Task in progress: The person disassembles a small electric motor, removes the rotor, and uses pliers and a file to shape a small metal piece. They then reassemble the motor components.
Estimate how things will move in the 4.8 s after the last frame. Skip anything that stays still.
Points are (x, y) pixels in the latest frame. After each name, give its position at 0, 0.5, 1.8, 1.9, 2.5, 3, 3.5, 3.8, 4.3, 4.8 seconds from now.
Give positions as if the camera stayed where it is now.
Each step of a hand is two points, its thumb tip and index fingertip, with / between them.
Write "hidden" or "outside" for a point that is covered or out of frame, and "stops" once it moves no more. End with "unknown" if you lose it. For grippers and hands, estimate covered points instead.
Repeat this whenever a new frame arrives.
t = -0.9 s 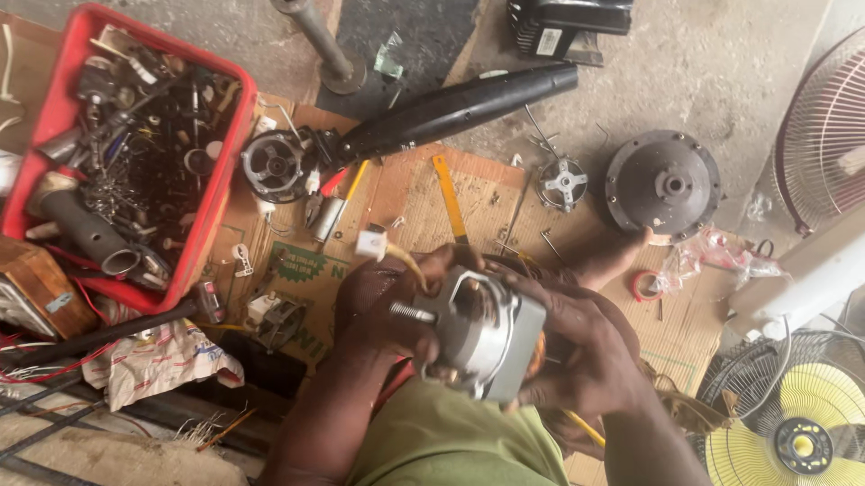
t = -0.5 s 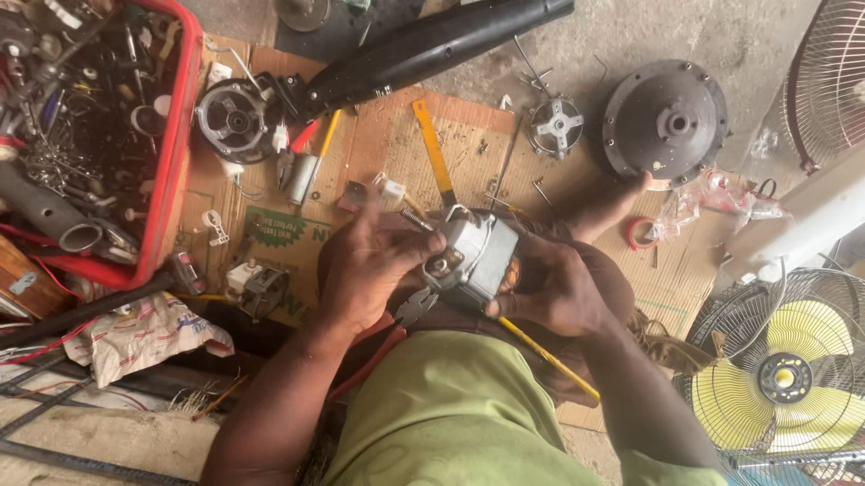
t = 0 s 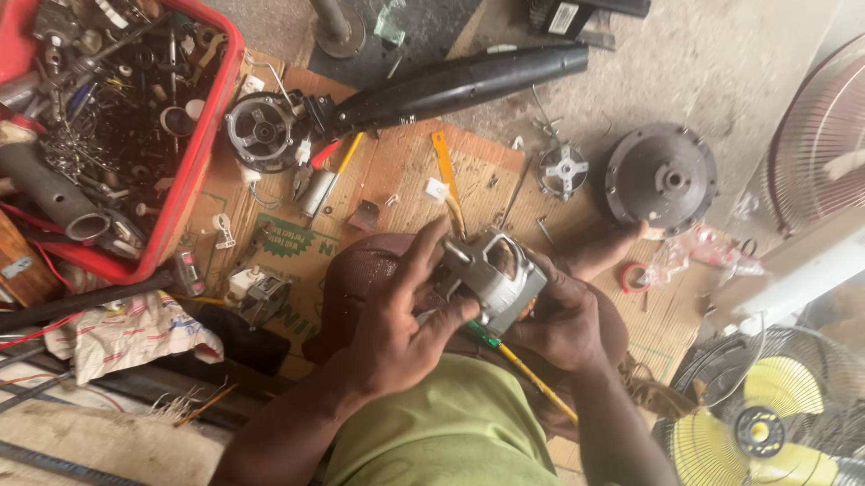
small silver electric motor with shaft and white connector: (500, 281) (520, 297) (510, 281) (510, 279) (470, 220) (528, 242) (549, 250) (526, 286) (494, 246) (502, 225)
left hand: (471, 308)/(443, 220) (488, 386)/(462, 260) (517, 360)/(519, 230) (527, 363)/(514, 227) (498, 269)/(459, 182) (550, 370)/(498, 186) (477, 367)/(533, 196) (502, 373)/(548, 219) (479, 308)/(486, 198) (467, 234)/(484, 196)
right hand: (493, 328)/(511, 253) (515, 345)/(511, 268) (549, 304)/(502, 240) (550, 303)/(503, 240) (486, 303)/(534, 213) (549, 300)/(509, 205) (666, 224)/(578, 167) (580, 189)/(505, 216) (545, 203)/(556, 204) (551, 204)/(503, 196)

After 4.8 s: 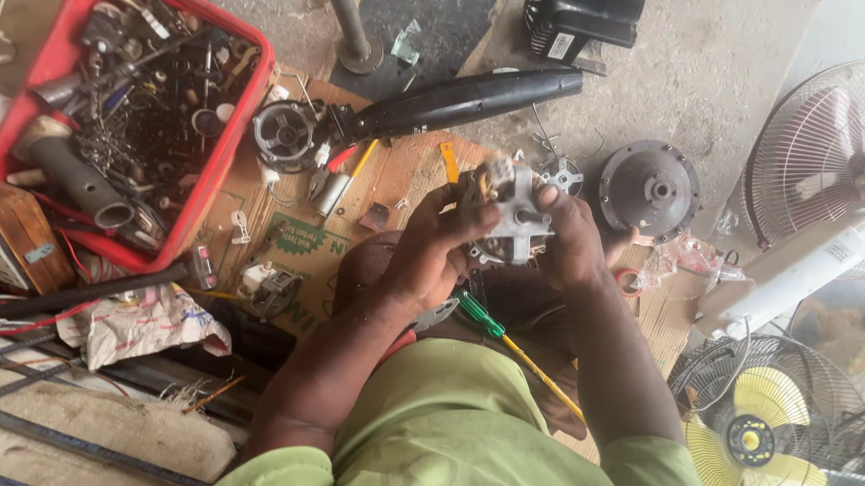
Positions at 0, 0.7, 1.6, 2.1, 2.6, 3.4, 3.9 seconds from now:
small silver electric motor with shaft and white connector: (510, 216) (510, 203) (509, 204) (501, 207) (491, 208) (471, 208) (462, 213)
left hand: (481, 218)/(493, 190) (484, 174)/(503, 172) (496, 174)/(501, 177) (475, 179)/(493, 179) (468, 186)/(491, 180) (440, 175)/(469, 179) (419, 177)/(465, 179)
right hand: (554, 195)/(509, 194) (549, 163)/(513, 170) (516, 237)/(512, 162) (549, 229)/(546, 140) (543, 190)/(500, 182) (546, 180)/(484, 206) (511, 218)/(495, 218)

